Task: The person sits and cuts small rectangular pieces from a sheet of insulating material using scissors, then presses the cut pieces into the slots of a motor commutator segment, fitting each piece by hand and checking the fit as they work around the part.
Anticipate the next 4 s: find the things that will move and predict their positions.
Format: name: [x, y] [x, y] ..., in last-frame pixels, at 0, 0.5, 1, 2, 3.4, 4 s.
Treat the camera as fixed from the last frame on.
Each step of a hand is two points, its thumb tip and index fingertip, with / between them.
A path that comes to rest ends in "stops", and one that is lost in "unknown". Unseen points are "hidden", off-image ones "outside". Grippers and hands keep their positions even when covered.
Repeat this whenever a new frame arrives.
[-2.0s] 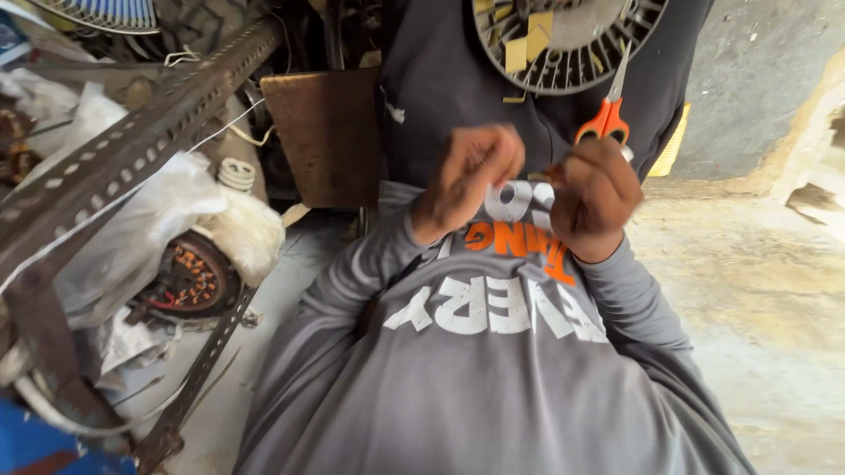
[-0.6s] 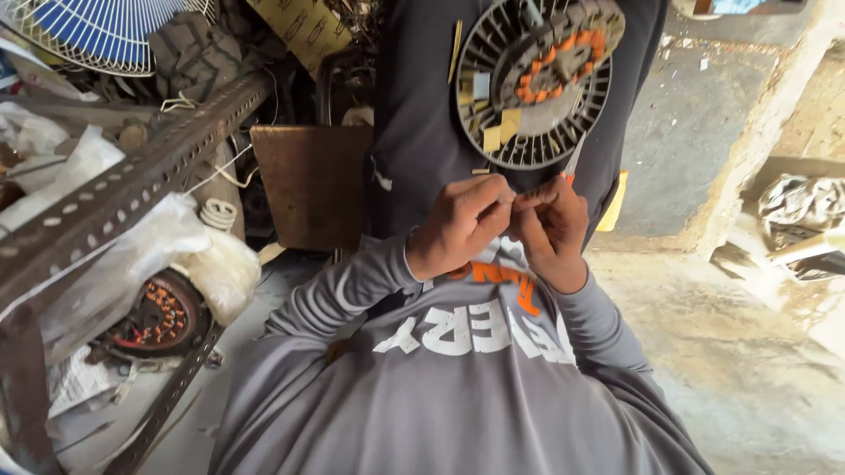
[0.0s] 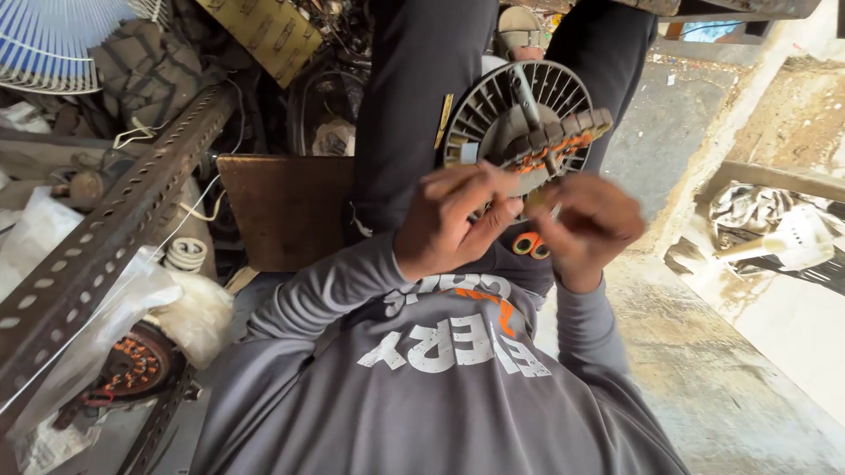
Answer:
orange-handled scissors: [532, 240] [532, 240] [532, 240] [532, 240] [574, 223] [553, 286]
copper-wound stator with shaft: [554, 142] [548, 146] [553, 144] [548, 140] [568, 98] [568, 98]
small tan insulation piece: [536, 201] [560, 159] hidden hidden [545, 309] [547, 311]
left hand: [518, 202]/[513, 187] [517, 157]/[540, 119] [522, 165]/[538, 135] [540, 171]/[531, 136] [545, 305]/[529, 305] [539, 315]/[545, 306]
right hand: [528, 206]/[543, 196] [553, 157]/[569, 161] [549, 155]/[567, 165] [550, 146]/[557, 142] [557, 243]/[585, 231] [552, 321]/[560, 280]

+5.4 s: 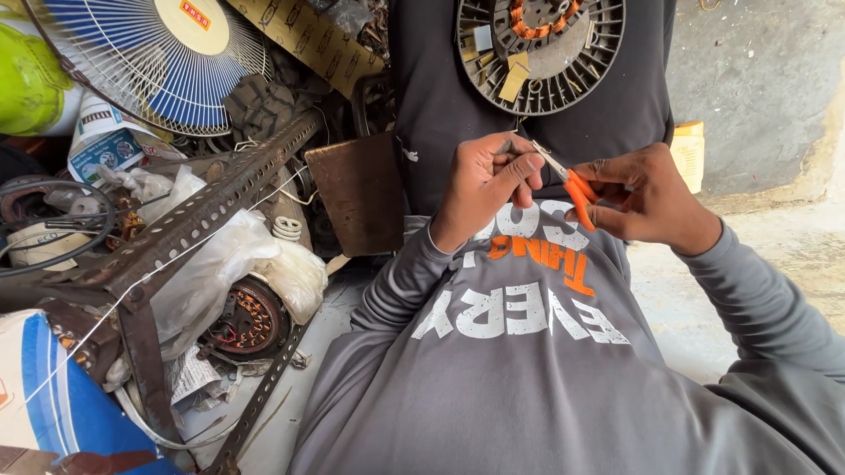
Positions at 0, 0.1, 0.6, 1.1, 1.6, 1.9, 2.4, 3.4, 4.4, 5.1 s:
orange-handled scissors: [570, 185] [569, 180] [599, 104] [564, 116] stops
copper-wound stator with shaft: [541, 11] [541, 11] [541, 11] [541, 11] [541, 11] [541, 11] [528, 8] [528, 47] [520, 46] [504, 9]
small tan insulation piece: [535, 150] [534, 146] [513, 99] [505, 61] [513, 58] outside outside hidden hidden hidden
left hand: [536, 156]/[541, 162] [535, 152]/[537, 157] [503, 98]/[517, 88] [494, 62]/[503, 57] [503, 67]/[512, 62] outside outside [489, 29]/[465, 5] [489, 28]/outside [481, 10]/outside
right hand: [586, 209]/[572, 171] [589, 203]/[572, 166] [598, 119]/[598, 79] [544, 86]/[546, 64] [507, 73]/[514, 45] [505, 4]/outside outside [501, 6]/outside [521, 24]/outside outside

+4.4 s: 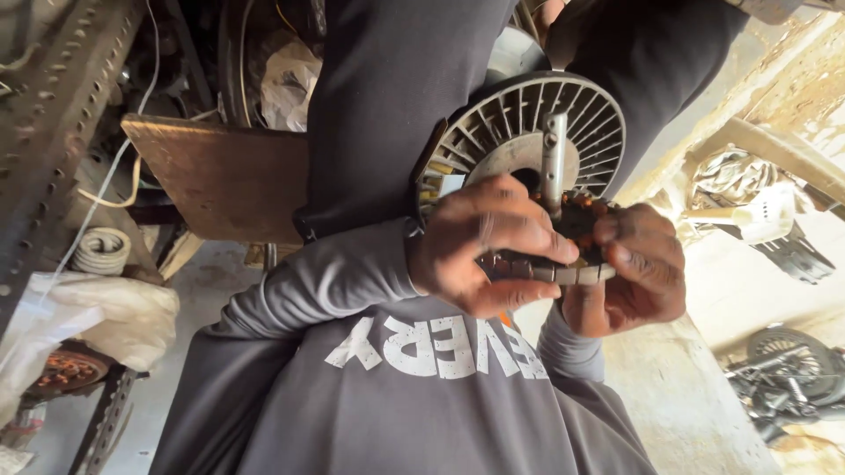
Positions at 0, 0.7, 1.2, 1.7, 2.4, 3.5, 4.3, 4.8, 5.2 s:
orange-handled scissors: [507, 318] [507, 318] [507, 318] [507, 318] [507, 318] [507, 318] [607, 304] [511, 389] [514, 392]
copper-wound stator with shaft: [561, 248] [576, 224] [568, 205] [580, 315] [637, 401] stops
small tan insulation piece: hidden hidden hidden hidden [512, 276] [512, 369] [503, 408] [509, 421] [508, 419]
left hand: [555, 293]/[545, 240] [556, 249]/[553, 186] [537, 218]/[532, 165] [549, 281]/[565, 228] [515, 292]/[503, 282] [508, 394]/[509, 374] [504, 424]/[506, 399] [511, 436]/[497, 427] [514, 434]/[499, 426]
right hand: [587, 268]/[615, 253] [580, 241]/[597, 249] [566, 204]/[586, 208] [590, 302]/[613, 317] [544, 348]/[554, 352] [522, 380]/[532, 365] [586, 321]/[621, 288] [500, 407]/[518, 379] [506, 406]/[520, 377]

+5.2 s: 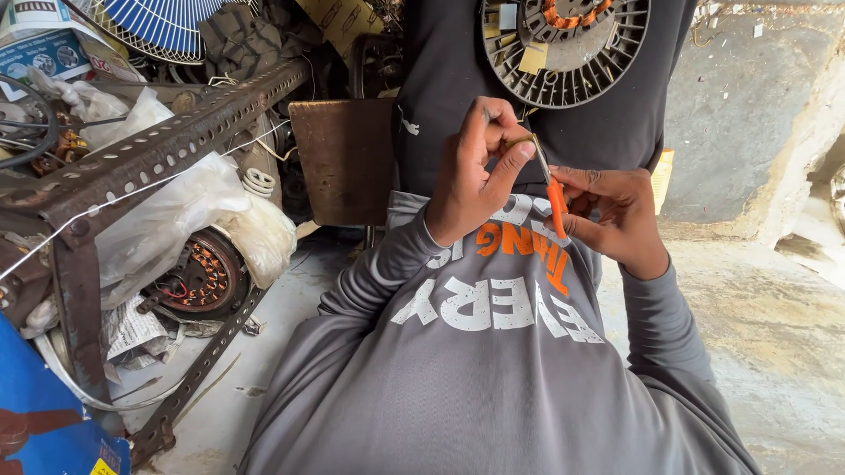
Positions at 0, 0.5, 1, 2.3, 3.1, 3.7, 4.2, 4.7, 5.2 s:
orange-handled scissors: [553, 193] [613, 132] [605, 119] stops
small tan insulation piece: [526, 140] [530, 144] [548, 163] [544, 169] [552, 189] [552, 187] [551, 186] [549, 181] [547, 171]
left hand: [530, 142]/[512, 128] [524, 144]/[526, 134] [540, 161]/[537, 157] [542, 170]/[531, 170] [549, 187]/[542, 189] [553, 185]/[547, 183] [552, 184]/[548, 187] [549, 180]/[543, 181] [538, 155]/[540, 170]
right hand: [553, 218]/[551, 168] [607, 153]/[626, 114] [553, 171]/[557, 153] [554, 172]/[557, 171] [562, 194]/[555, 188] [556, 185]/[553, 184] [562, 184]/[552, 186] [550, 183]/[548, 185] [553, 181]/[550, 182]

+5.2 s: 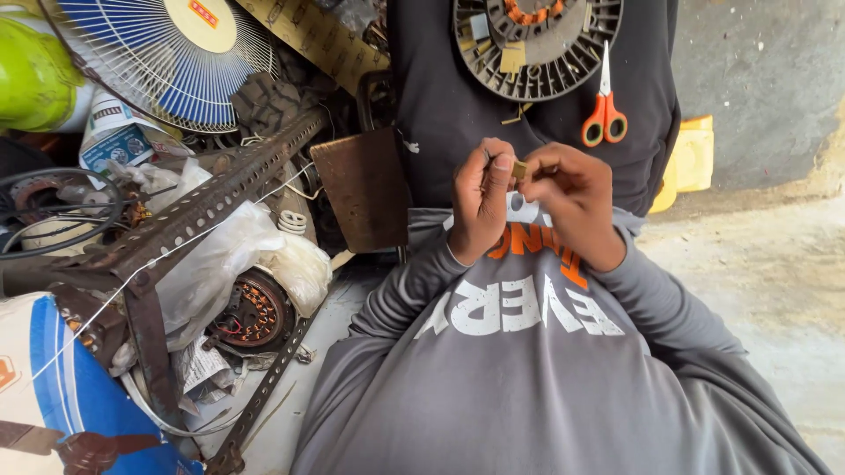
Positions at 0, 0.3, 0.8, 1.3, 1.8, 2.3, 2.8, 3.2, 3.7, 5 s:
copper-wound stator with shaft: [531, 8] [531, 8] [531, 8] [531, 8] [531, 8] [531, 8] [531, 8] [531, 8] hidden [488, 10]
small tan insulation piece: [519, 169] [514, 175] [511, 184] [523, 188] [528, 194] [531, 190] [527, 183] [517, 168] [509, 171] [489, 44]
left hand: [505, 156]/[514, 169] [507, 174]/[505, 173] [506, 181]/[507, 189] [517, 185]/[515, 186] [525, 191]/[520, 188] [531, 191]/[526, 189] [522, 187]/[521, 186] [513, 172]/[515, 176] [498, 169]/[497, 167] [434, 40]/[409, 8]
right hand: [527, 177]/[525, 178] [521, 175]/[523, 169] [517, 185]/[519, 180] [539, 187]/[532, 177] [537, 196]/[531, 187] [537, 194]/[536, 190] [539, 187]/[536, 185] [525, 166]/[527, 170] [524, 180]/[524, 164] [484, 51]/[492, 38]

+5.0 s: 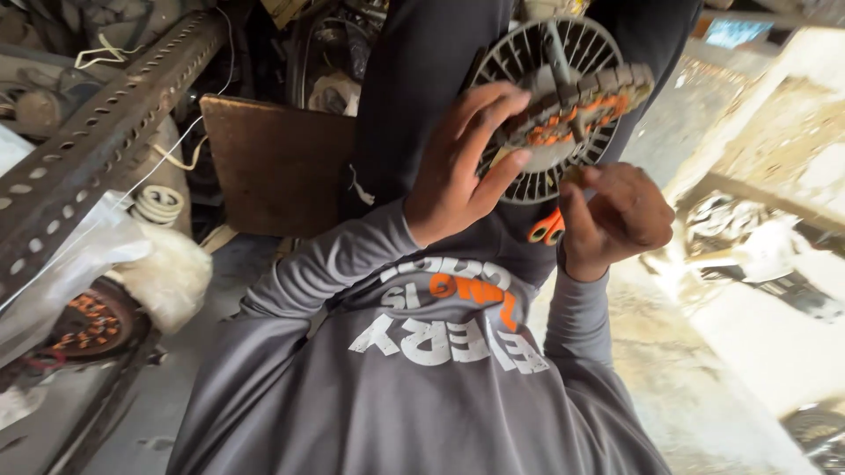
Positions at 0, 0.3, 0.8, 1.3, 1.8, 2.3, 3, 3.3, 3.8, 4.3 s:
copper-wound stator with shaft: [576, 108] [571, 115] [567, 113] [554, 154] [548, 168] [550, 175] [531, 186] [529, 185] [534, 167] [591, 122]
left hand: [525, 148]/[521, 97] [536, 141]/[543, 94] [543, 133]/[542, 83] [532, 164]/[519, 132] [523, 169]/[518, 152] [520, 174]/[516, 151] [520, 191]/[522, 130] [514, 192]/[516, 106] [533, 176]/[495, 107] [478, 129]/[469, 106]
right hand: [562, 177]/[581, 174] [550, 124]/[574, 123] [563, 119]/[576, 109] [552, 148]/[575, 118] [532, 169]/[572, 156] [555, 196]/[584, 169] [544, 173]/[568, 157] [539, 178]/[563, 161] [534, 168]/[564, 147] [605, 196]/[613, 198]

